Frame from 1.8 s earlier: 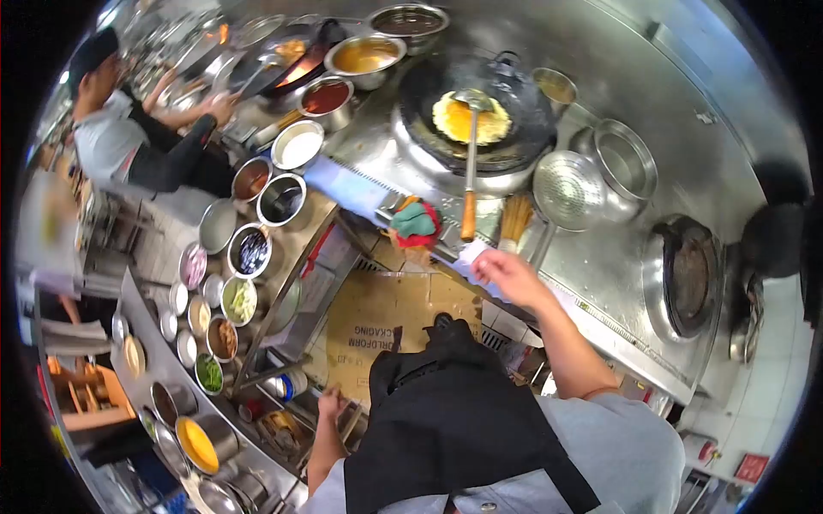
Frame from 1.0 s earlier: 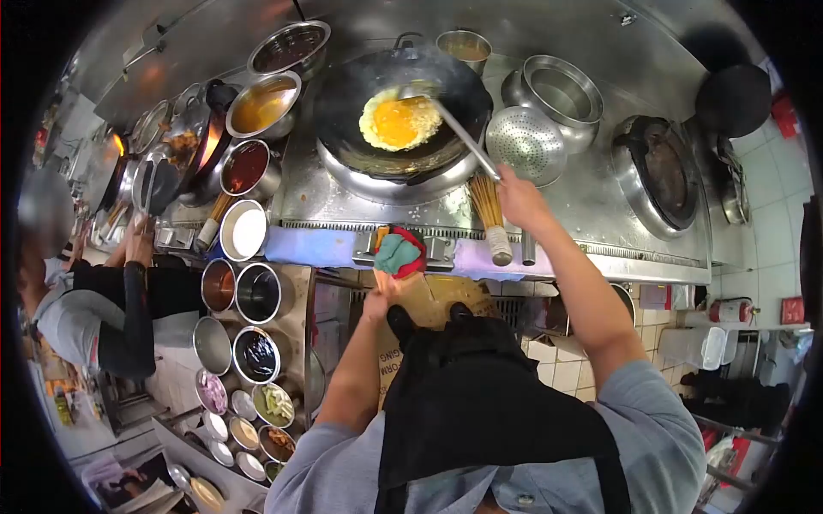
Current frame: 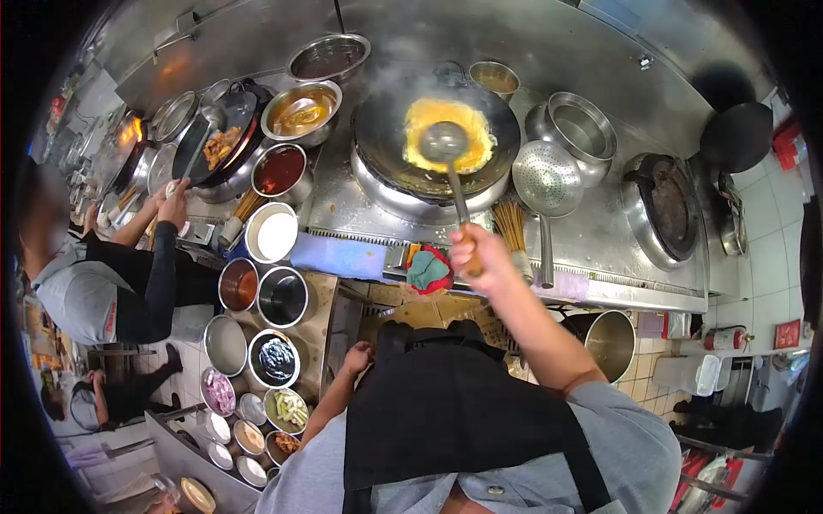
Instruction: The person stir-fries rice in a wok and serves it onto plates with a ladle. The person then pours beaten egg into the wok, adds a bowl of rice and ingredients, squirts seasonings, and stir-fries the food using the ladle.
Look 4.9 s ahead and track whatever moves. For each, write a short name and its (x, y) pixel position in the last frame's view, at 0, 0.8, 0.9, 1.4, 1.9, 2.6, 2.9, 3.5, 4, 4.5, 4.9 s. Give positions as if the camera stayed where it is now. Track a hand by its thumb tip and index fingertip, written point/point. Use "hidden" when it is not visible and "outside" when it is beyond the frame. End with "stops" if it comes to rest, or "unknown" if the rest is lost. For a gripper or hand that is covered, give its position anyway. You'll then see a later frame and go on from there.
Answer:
long steel ladle with wooden handle: (458, 197) (454, 173) (463, 162) (456, 191) (458, 182) (498, 174) (474, 196) (499, 174) (489, 206) (482, 185) (493, 195)
black wok with loop handles: (436, 131) (436, 131) (436, 131) (436, 131) (436, 131) (436, 131) (436, 131) (436, 135) (435, 133) (432, 145) (431, 148)
left hand: (373, 350)/(374, 348) (371, 341)/(373, 339) (371, 343)/(373, 341) (367, 342)/(369, 339) (364, 348)/(364, 346) (376, 289)/(373, 288) (444, 200)/(439, 196) (449, 198)/(443, 195) (452, 202)/(449, 198) (463, 227)/(457, 225) (457, 231)/(451, 229)
right hand: (467, 218)/(464, 220) (471, 197)/(468, 195) (468, 193)/(467, 191) (471, 222)/(476, 215) (485, 230)/(485, 212) (519, 215)/(516, 196) (507, 244)/(502, 227) (517, 219)/(517, 198) (537, 275)/(530, 246) (535, 228)/(523, 201) (567, 257)/(553, 225)

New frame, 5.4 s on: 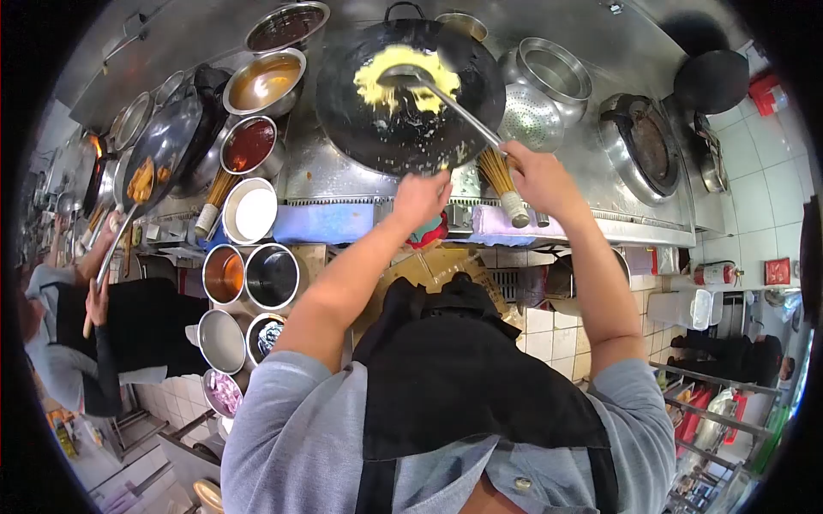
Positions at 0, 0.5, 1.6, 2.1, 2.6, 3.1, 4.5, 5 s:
long steel ladle with wooden handle: (471, 120) (510, 143) (481, 128) (466, 120) (479, 104) (503, 119) (526, 93) (527, 143)
shallow steel ingredient bowl: hidden hidden outside outside (475, 479) (358, 182) (330, 341) (503, 510)
left hand: (451, 186)/(443, 183) (437, 147)/(433, 146) (424, 325)/(421, 318) (504, 511)/(492, 507) (503, 462)/(500, 463) (338, 249)/(326, 238) (366, 374)/(360, 368) (516, 499)/(504, 491)
right hand: (522, 177)/(509, 152) (577, 199)/(565, 168) (522, 165)/(511, 145) (492, 141)/(474, 117) (510, 121)/(502, 110) (536, 177)/(531, 162) (552, 135)/(539, 117) (503, 232)/(487, 222)

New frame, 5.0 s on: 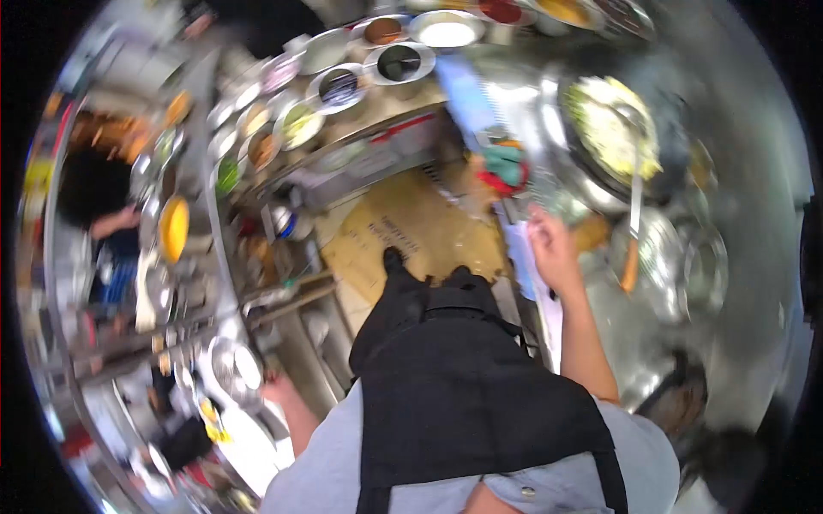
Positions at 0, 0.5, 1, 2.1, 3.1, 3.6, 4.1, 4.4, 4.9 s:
long steel ladle with wooden handle: (637, 199) (637, 199) (637, 199) (651, 207) (697, 281) (708, 246) (646, 185) (626, 189) (624, 186)
shallow steel ingredient bowl: (237, 373) (211, 373) (205, 379) hidden hidden hidden hidden hidden hidden
squeeze bottle with pink cap: hidden hidden hidden (46, 170) (662, 45) (681, 86) (542, 47) (81, 104) hidden
left hand: (251, 384)/(259, 369) (205, 375)/(196, 371) unknown
right hand: (531, 233)/(534, 214) (473, 244)/(478, 247) (457, 233)/(456, 229) (622, 254)/(625, 243) (648, 303)/(657, 293) (656, 286)/(665, 275) (633, 230)/(640, 214) (620, 219)/(630, 201) (620, 217)/(625, 208)

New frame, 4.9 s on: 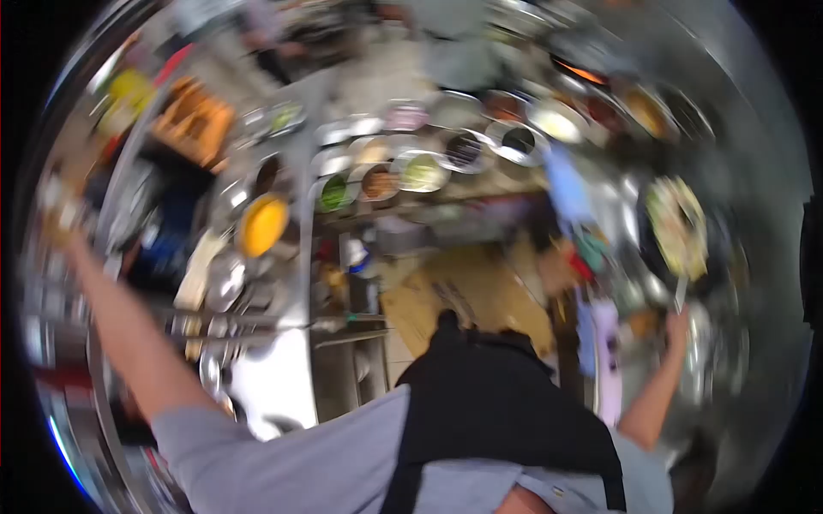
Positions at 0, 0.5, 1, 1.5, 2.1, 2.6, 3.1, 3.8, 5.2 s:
long steel ladle with wooden handle: (682, 283) (681, 272) (683, 272) (680, 263) (694, 265) (684, 230) (699, 252) (691, 239) (748, 192)
black wok with loop handles: (683, 231) (683, 231) (683, 231) (683, 231) (683, 231) (683, 231) (680, 228) (662, 229) (685, 228)
green cloth: (590, 248) (590, 248) (590, 248) (605, 241) (586, 184) stops
red and orange pot-holder cloth: (579, 263) (579, 263) (579, 263) (579, 263) (594, 267) (630, 190) (648, 234) (648, 248) (646, 247)
left hand: (73, 201)/(60, 219) (534, 272)/(534, 244) (556, 252)/(554, 245) (590, 243)/(610, 228) (578, 268)/(599, 270) (640, 171)/(650, 181) (641, 238)/(663, 234) (663, 244)/(650, 232) (656, 246)/(650, 236)
right hand: (671, 309)/(676, 302) (664, 308)/(675, 299) (663, 307)/(673, 302) (661, 307)/(672, 304) (670, 295)/(674, 300) (674, 255)/(679, 254) (676, 282)/(690, 281) (667, 353)/(685, 318) (788, 191)/(778, 202)

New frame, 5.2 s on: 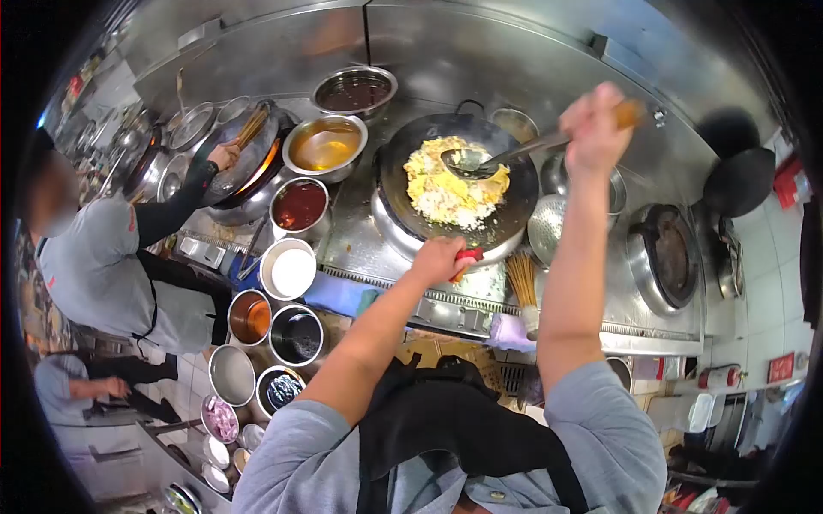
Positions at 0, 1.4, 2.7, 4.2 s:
long steel ladle with wooden handle: (527, 148) (527, 150) (522, 226) (493, 226)
black wok with loop handles: (458, 180) (457, 182) (449, 236) (457, 199)
red and orange pot-holder cloth: (464, 260) (464, 261) (470, 323) (478, 287)
left hand: (475, 260)/(459, 254) (473, 256)/(458, 252) (485, 311)/(461, 311) (488, 291)/(467, 289)
right hand: (578, 89)/(574, 115) (534, 77)/(546, 93) (577, 120)/(584, 142) (558, 163)/(564, 185)

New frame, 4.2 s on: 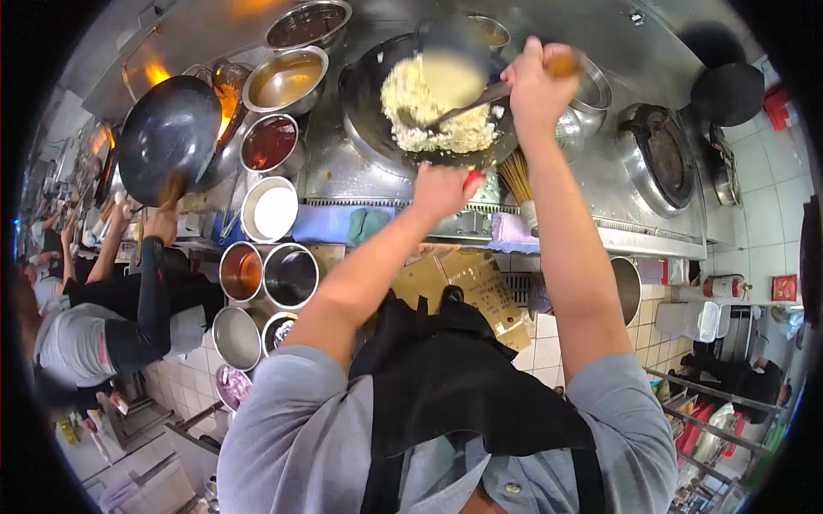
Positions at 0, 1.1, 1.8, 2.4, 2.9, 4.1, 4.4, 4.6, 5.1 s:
long steel ladle with wooden handle: (477, 102) (522, 114) (477, 101) (515, 116) (537, 119) (438, 40) (502, 37) (469, 46) (457, 30)
black wok with loop handles: (433, 103) (435, 151) (433, 105) (440, 148) (440, 120) (424, 82) stops
red and orange pot-holder cloth: (471, 181) (464, 253) (471, 196) (462, 260) (481, 209) (455, 157) stops
left hand: (483, 185)/(460, 187) (485, 228)/(460, 232) (479, 198)/(460, 199) (484, 233)/(464, 234) (492, 193)/(472, 194) (459, 157)/(439, 158) stops
right hand: (537, 31)/(548, 51) (573, 35)/(585, 59) (540, 57)/(551, 72) (558, 48)/(572, 66) (596, 47)/(608, 72) outside/(479, 7) outside outside/(486, 3) outside

